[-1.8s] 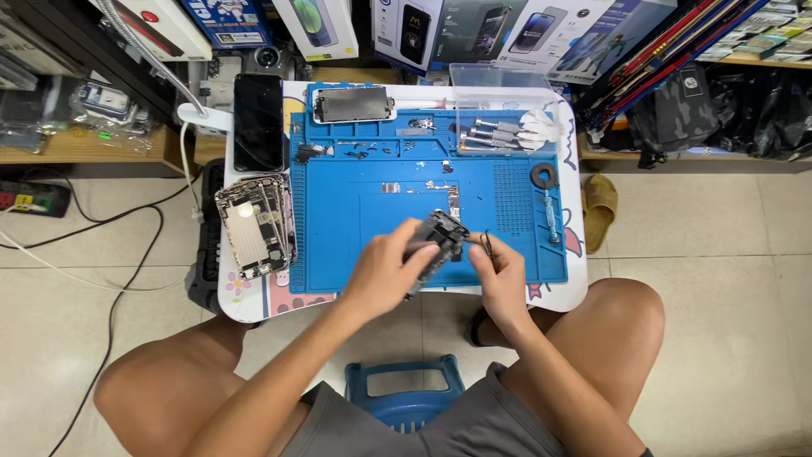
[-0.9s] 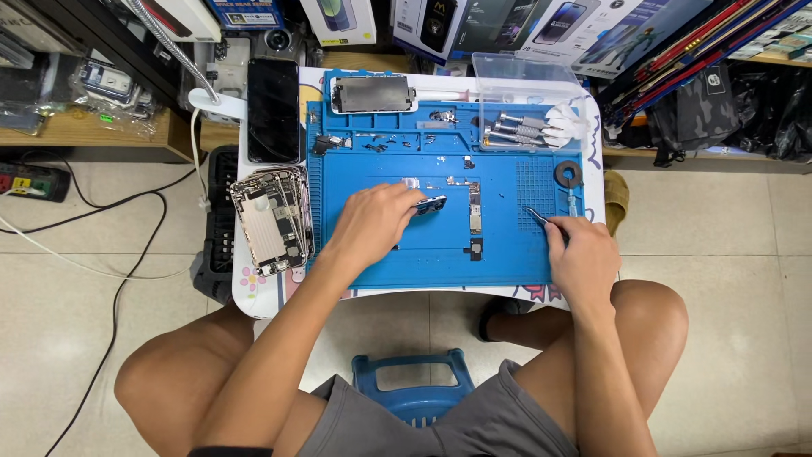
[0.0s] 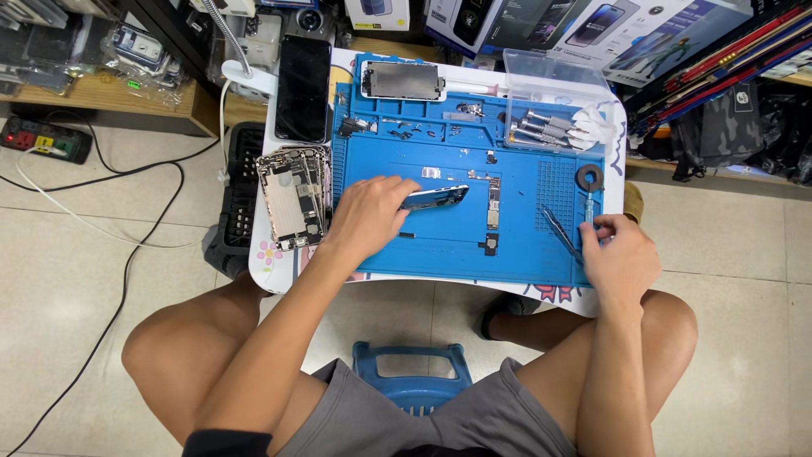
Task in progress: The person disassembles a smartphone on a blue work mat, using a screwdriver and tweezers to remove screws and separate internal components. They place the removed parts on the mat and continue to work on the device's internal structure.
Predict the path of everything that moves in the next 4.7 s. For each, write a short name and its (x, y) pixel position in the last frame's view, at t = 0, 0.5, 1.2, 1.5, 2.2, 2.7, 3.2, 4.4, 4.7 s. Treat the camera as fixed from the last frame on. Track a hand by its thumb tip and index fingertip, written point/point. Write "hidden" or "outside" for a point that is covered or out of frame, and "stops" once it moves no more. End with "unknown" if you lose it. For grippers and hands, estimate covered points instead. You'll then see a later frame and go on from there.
opened smartphone chassis: (419, 201) (419, 204) (434, 198) stops
blue precision screwdriver: (589, 213) (591, 215) (594, 216) (501, 204) (472, 181) (466, 187) stops
left hand: (400, 210)/(415, 193) (408, 209)/(421, 198) (429, 205)/(436, 186) (433, 205)/(438, 190) stops
right hand: (584, 225)/(595, 225) (589, 228)/(596, 231) (616, 204)/(610, 204) (514, 187)/(510, 192) (462, 179)/(469, 179) (456, 184)/(462, 182) stops

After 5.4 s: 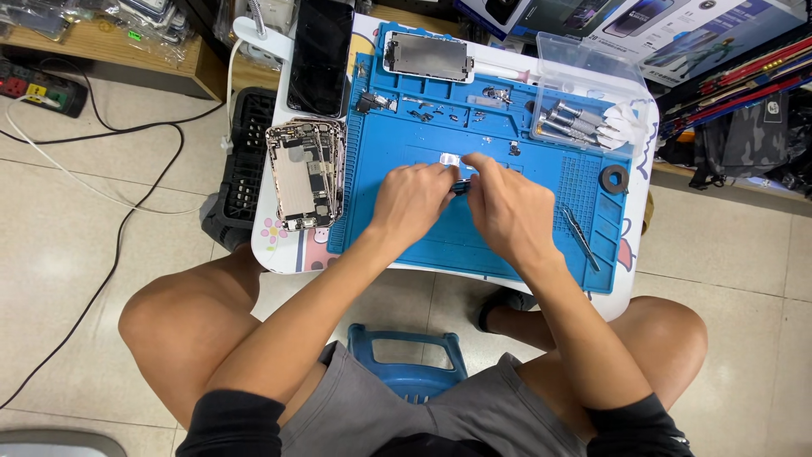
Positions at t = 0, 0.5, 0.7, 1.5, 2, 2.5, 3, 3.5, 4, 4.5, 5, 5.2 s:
blue precision screwdriver: (471, 183) (479, 177) (475, 178) (477, 183) (479, 176) (486, 182) (485, 179) (486, 184) (488, 181) (489, 183) (492, 185) (499, 189)
right hand: (477, 174)/(467, 161) (478, 167)/(481, 166) (472, 170)/(475, 163) (475, 174)/(468, 158) (481, 170)/(480, 160) (480, 175)/(476, 159) (476, 174)/(479, 162) (479, 179)/(476, 169) (479, 176)/(480, 171) (477, 181)/(475, 168) (480, 183)/(480, 168) (486, 184)/(488, 173)

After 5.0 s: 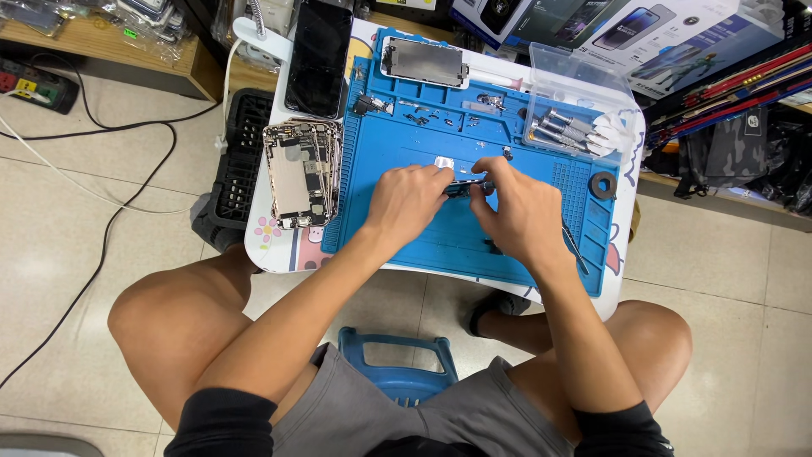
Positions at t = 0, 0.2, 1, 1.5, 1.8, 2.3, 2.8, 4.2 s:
blue precision screwdriver: (486, 188) (493, 192) (489, 204) (483, 205) (480, 203) (477, 203) (477, 204) (481, 210)
right hand: (474, 185)/(475, 171) (480, 187)/(482, 176) (471, 191)/(476, 191) (468, 190)/(482, 203) (468, 190)/(482, 206) (469, 190)/(480, 207) (469, 190)/(481, 207) (470, 191)/(486, 213)

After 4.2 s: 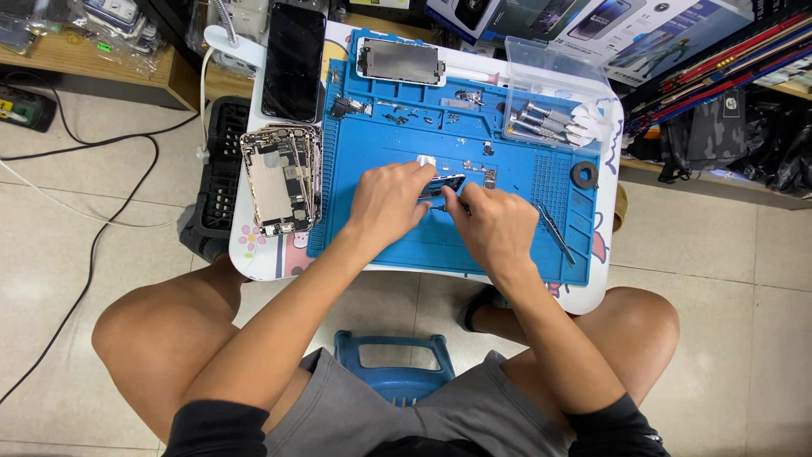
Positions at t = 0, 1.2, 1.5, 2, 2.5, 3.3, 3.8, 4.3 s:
metal tweezers: (554, 234) (554, 234) (554, 234) (554, 234) (554, 234) (554, 234) (561, 225) (574, 196)
blue precision screwdriver: (463, 207) (463, 211) (477, 212) (620, 206) (627, 210) (617, 210) (599, 220) (599, 220)
right hand: (452, 188)/(470, 210) (453, 190)/(475, 216) (469, 192)/(485, 209) (637, 193)/(615, 192) (607, 204)/(609, 198) (589, 217)/(600, 210) (551, 224)/(560, 224) (577, 202)/(565, 196)

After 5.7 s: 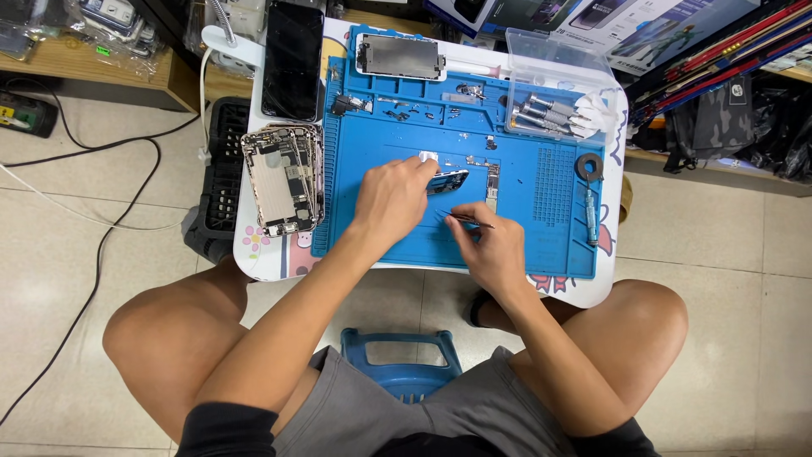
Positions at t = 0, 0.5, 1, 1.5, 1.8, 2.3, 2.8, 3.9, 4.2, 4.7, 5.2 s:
metal tweezers: (471, 222) (470, 219) (470, 218) (544, 189) (584, 168) (576, 163) (584, 167) (565, 202) (562, 204) (558, 213) (558, 213)
blue precision screwdriver: (591, 216) (591, 216) (591, 216) (591, 216) (591, 216) (591, 216) (591, 216) (591, 216) (591, 216) (623, 201) (662, 184)
right hand: (453, 217)/(454, 210) (452, 216)/(453, 211) (455, 213)/(453, 211) (511, 181)/(508, 180) (566, 155)/(559, 155) (561, 153)/(557, 153) (564, 156)/(563, 156) (562, 214)/(558, 208) (558, 221)/(563, 213) (583, 210)/(595, 205) (611, 204)/(613, 201)

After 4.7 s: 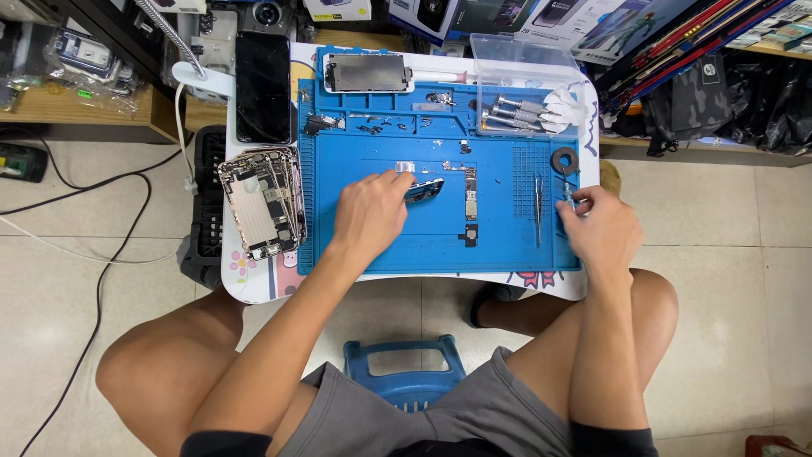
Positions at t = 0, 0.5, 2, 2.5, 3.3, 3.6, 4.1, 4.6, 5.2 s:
blue precision screwdriver: (571, 201) (594, 184) (405, 188) (392, 193) (366, 200) (340, 199) (337, 199) (331, 205) (312, 225)
left hand: (396, 198)/(407, 186) (398, 202)/(408, 188) (399, 199)/(410, 187) (400, 202)/(408, 186) (401, 200)/(408, 182) (401, 199)/(401, 191) (400, 197)/(394, 199) (400, 198)/(396, 194) (392, 197)/(401, 193)
right hand: (564, 205)/(575, 199) (588, 197)/(591, 194) (429, 186)/(431, 188) (428, 184)/(433, 189) (425, 183)/(420, 182) (420, 179)/(418, 176) (415, 185)/(408, 173) (424, 183)/(413, 169) (421, 188)/(413, 180)

